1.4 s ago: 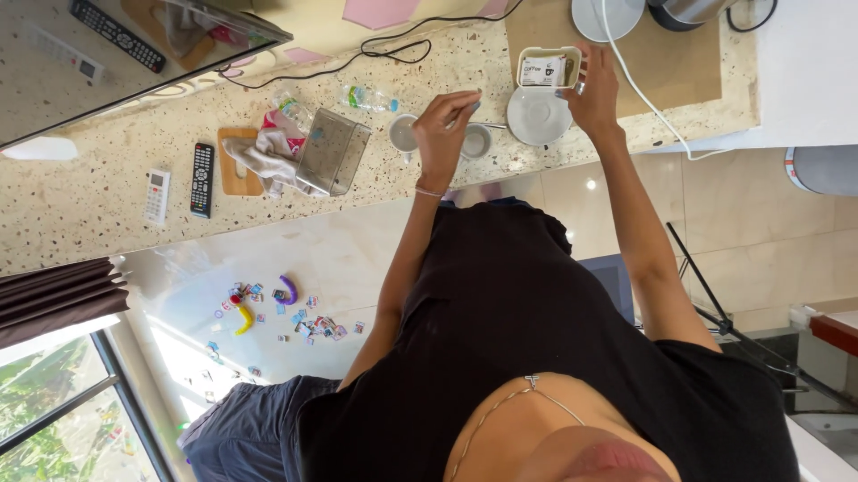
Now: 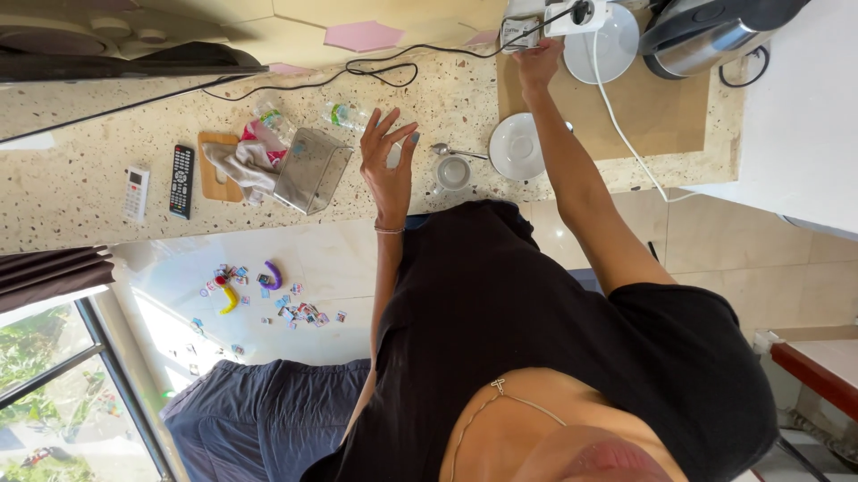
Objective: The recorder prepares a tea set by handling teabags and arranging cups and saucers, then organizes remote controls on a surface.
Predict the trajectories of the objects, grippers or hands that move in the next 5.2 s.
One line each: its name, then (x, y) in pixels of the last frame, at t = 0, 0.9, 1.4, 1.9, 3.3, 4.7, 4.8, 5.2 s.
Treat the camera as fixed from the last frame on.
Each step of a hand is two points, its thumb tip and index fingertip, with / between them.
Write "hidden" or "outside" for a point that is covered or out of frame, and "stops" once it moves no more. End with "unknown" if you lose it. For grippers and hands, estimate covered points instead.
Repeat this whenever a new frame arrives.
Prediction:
white saucer: (601, 44) hidden hidden hidden (571, 55) (540, 121) (537, 107) (508, 77)
metal teaspoon: (568, 127) (568, 127) (568, 127) (565, 126) (424, 212) (339, 175) (340, 174) (345, 168)
left hand: (417, 136)/(415, 126) (432, 139)/(435, 130) (442, 142)/(446, 134) (454, 139)/(457, 131) (419, 202)/(437, 197) (360, 166)/(380, 168) (361, 165)/(382, 168) (363, 160)/(383, 161)
right hand: (521, 49)/(540, 41) (540, 144)/(542, 147) (544, 136)/(538, 141) (569, 151)/(581, 139) (559, 76)/(552, 79) (569, 139)/(565, 141) (568, 124)/(564, 126) (545, 77)/(538, 82)

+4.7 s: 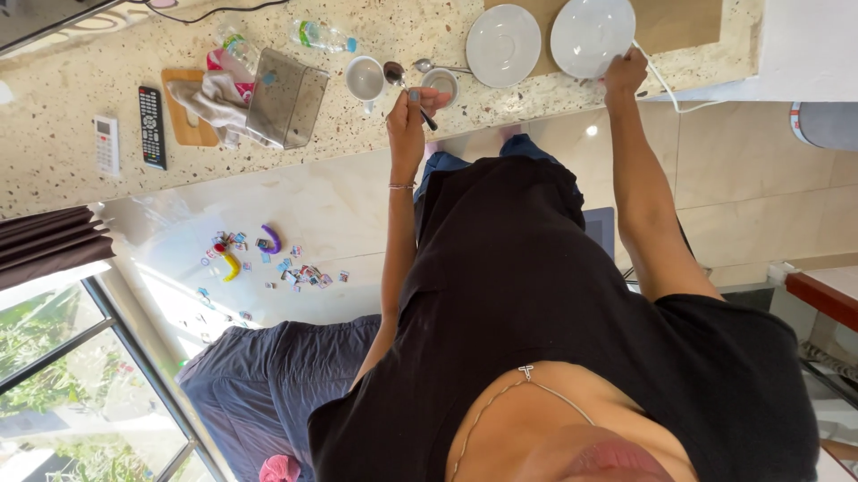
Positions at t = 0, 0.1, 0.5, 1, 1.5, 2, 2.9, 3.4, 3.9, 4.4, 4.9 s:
white saucer: (504, 46) (504, 46) (504, 46) (504, 46) (504, 46) (524, 37) (520, 18) (520, 18) (520, 18) (520, 18) (515, 25)
white saucer: (593, 36) (590, 19) outside outside (593, 4) (595, 7) (600, 7) (619, 7) (593, 38) (595, 34) (502, 43)
metal teaspoon: (409, 94) (411, 93) (415, 86) (428, 85) (441, 81) (454, 66) (454, 66) (453, 64) (452, 66) (461, 59) (449, 20)
left hand: (414, 90)/(435, 92) (416, 89)/(437, 91) (418, 83)/(438, 84) (429, 82)/(449, 82) (442, 77)/(461, 80) (458, 68)/(475, 69) (456, 69)/(473, 70) (456, 65)/(473, 68) (453, 67)/(470, 68) (462, 61)/(482, 61) (480, 44)/(477, 45)
right hand: (618, 58)/(614, 60) (618, 40)/(613, 42) outside outside (621, 17)/(626, 17) (536, 64)/(533, 77) (607, 27)/(600, 28) (619, 19)/(615, 23) (620, 57)/(617, 60) (627, 48)/(618, 52) (540, 50)/(532, 59)

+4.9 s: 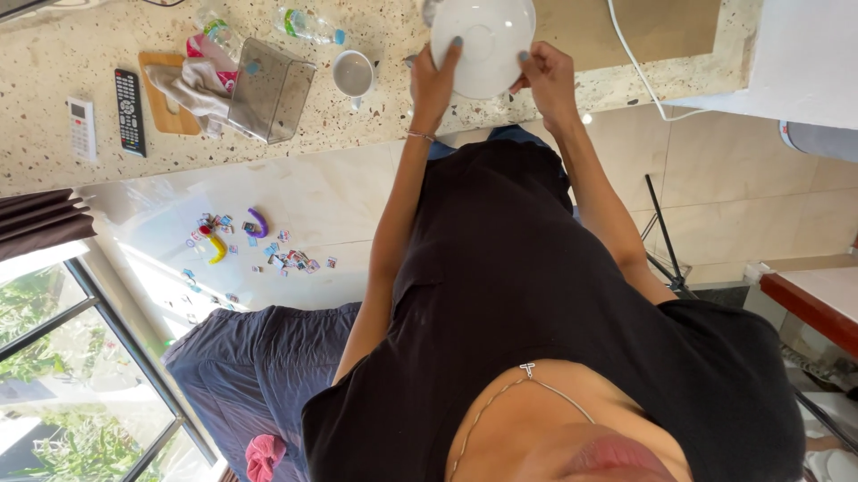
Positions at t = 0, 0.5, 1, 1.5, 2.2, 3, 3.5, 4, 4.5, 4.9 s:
white saucer: (497, 25) (497, 27) outside outside outside outside outside stops
white saucer: (483, 44) (392, 43) (442, 24) (556, 7) outside (562, 2) outside stops
metal teaspoon: (428, 19) (332, 43) (385, 23) (505, 7) (505, 1) outside outside (402, 61) (389, 68) (453, 23)
white cup: (454, 83) (454, 83) (454, 83) (454, 83) (454, 83) (454, 83) (454, 83) (455, 58) (452, 42) (496, 25)
left hand: (460, 43)/(459, 43) (371, 54)/(381, 68) (424, 36)/(425, 35) (531, 15)/(532, 19) (543, 9)/(539, 13) (538, 16)/(509, 8) outside (414, 70)/(424, 62) (415, 70)/(410, 60) (482, 45)/(482, 26)
right hand: (521, 53)/(512, 62) (522, 39)/(527, 38) (589, 0)/outside (634, 7)/(637, 1) (671, 11)/(676, 8) (665, 22)/(669, 26) (683, 11)/(686, 23) (468, 93)/(438, 37) (439, 72)/(448, 16) (480, 56)/outside

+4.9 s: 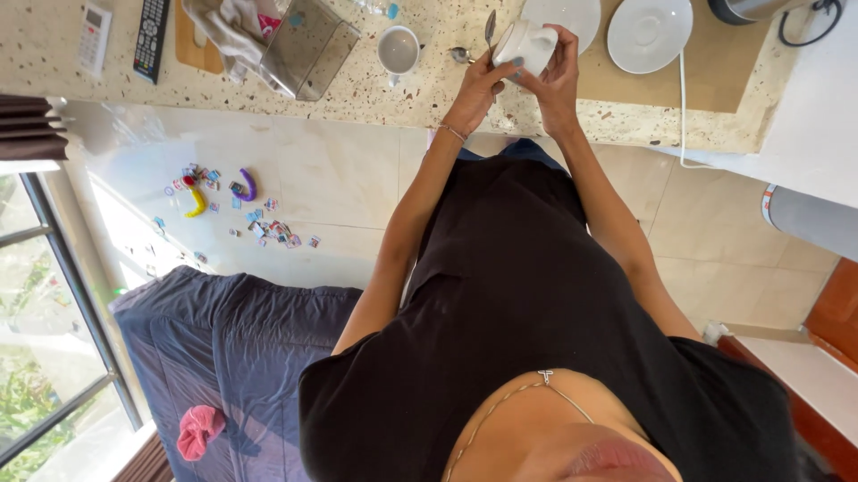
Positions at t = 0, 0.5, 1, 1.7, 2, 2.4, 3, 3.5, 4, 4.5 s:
metal teaspoon: (489, 37) (510, 27) (517, 28) (504, 23) (512, 24) (534, 16) (566, 22) (573, 34) (586, 42) (597, 32)
white cup: (526, 48) (524, 57) (579, 46) (653, 16) (652, 16) (647, 18) (652, 18) (643, 17) (637, 13) (637, 4)
left hand: (514, 64)/(515, 46) (530, 90)/(506, 26) (532, 61)/(520, 21) (509, 35)/(529, 12) (523, 26)/(534, 14) (545, 20)/(555, 10) (583, 18)/(587, 6) (589, 31)/(591, 18) (600, 40)/(597, 33) (607, 31)/(607, 27)
right hand: (513, 74)/(546, 25) (562, 70)/(558, 63) (598, 68)/(591, 70) (665, 27)/(655, 30) (664, 27)/(654, 32) (659, 27)/(648, 36) (648, 40)/(651, 38) (642, 34)/(643, 36) (625, 29)/(626, 30) (603, 57)/(604, 50)

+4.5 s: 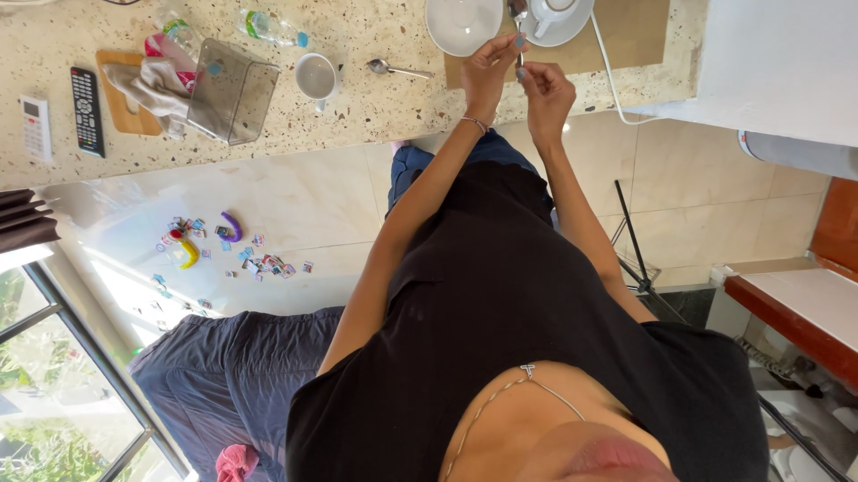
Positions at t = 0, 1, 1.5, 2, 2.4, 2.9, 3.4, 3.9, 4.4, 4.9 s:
metal teaspoon: (519, 40) (581, 5) (589, 6) (594, 4) (556, 1) stops
metal teaspoon: (398, 71) (398, 71) (398, 71) (398, 71) (398, 71) (398, 71) (389, 72) (379, 86) (392, 93) (392, 93)
white cup: (315, 76) (315, 76) (315, 76) (315, 76) (315, 76) (315, 76) (312, 69) (317, 59) (423, 36) outside
left hand: (518, 45)/(519, 40) (461, 81)/(456, 74) (454, 79)/(449, 72) (430, 79)/(428, 71) (407, 83)/(406, 74) (342, 94)/(348, 89) (323, 96)/(309, 92) (311, 82)/(320, 86) (412, 66)/(425, 69) (411, 67)/(416, 57)
right hand: (518, 73)/(518, 67) (595, 16)/(594, 14) (601, 17)/(603, 13) (604, 20)/(615, 13) (615, 7)/(615, 1) (419, 63)/(419, 56) (411, 82)/(416, 71) (395, 89)/(405, 78) (403, 53)/(430, 14) (458, 11)/outside

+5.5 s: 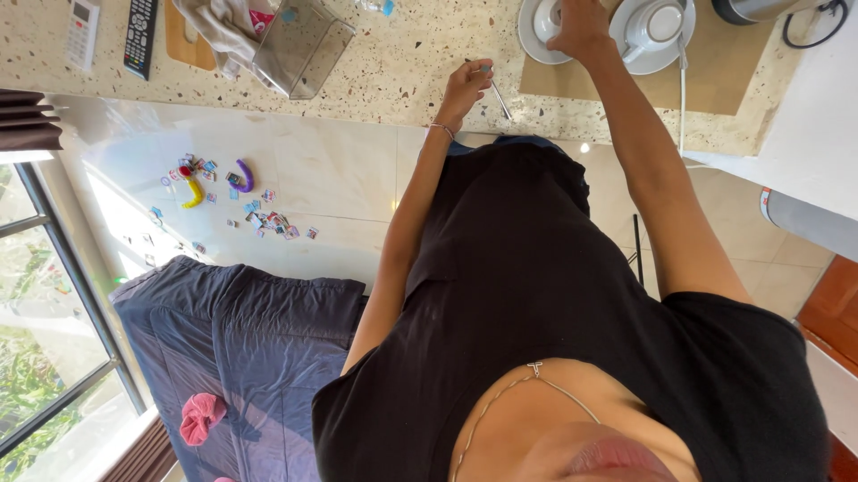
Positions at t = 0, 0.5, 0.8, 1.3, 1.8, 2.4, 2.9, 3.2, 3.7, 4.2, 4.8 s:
white saucer: (652, 29) (652, 29) (652, 29) (632, 57) (624, 50) (634, 47) stops
white saucer: (551, 25) (551, 25) (551, 25) (543, 42) (538, 38) (539, 38) (538, 40) (541, 41) (558, 29) stops
metal teaspoon: (497, 94) (497, 94) (497, 94) (497, 94) (497, 94) (497, 94) (497, 94) (497, 94) (497, 94) (497, 94) (475, 98)
white cup: (657, 24) (657, 24) (657, 24) (657, 24) (657, 24) (657, 24) (631, 48) (643, 40) stops
left hand: (488, 70)/(491, 62) (501, 66)/(505, 61) (508, 62)/(505, 54) (515, 62)/(513, 62) (518, 67)/(512, 66) (516, 67)/(510, 68) (515, 68)/(509, 68) (516, 66)/(508, 69) (483, 67)/(482, 67) (471, 66)/(469, 66) (429, 81)/(430, 73)
right hand: (548, 42)/(563, 9) (543, 48)/(562, 8) (598, 58)/(605, 57) (628, 89)/(622, 95) (626, 85)/(620, 87) (602, 83)/(636, 73) (621, 90)/(634, 73) (616, 86)/(632, 83) (583, 58)/(586, 44) (532, 81)/(539, 81) (492, 112)/(498, 93)

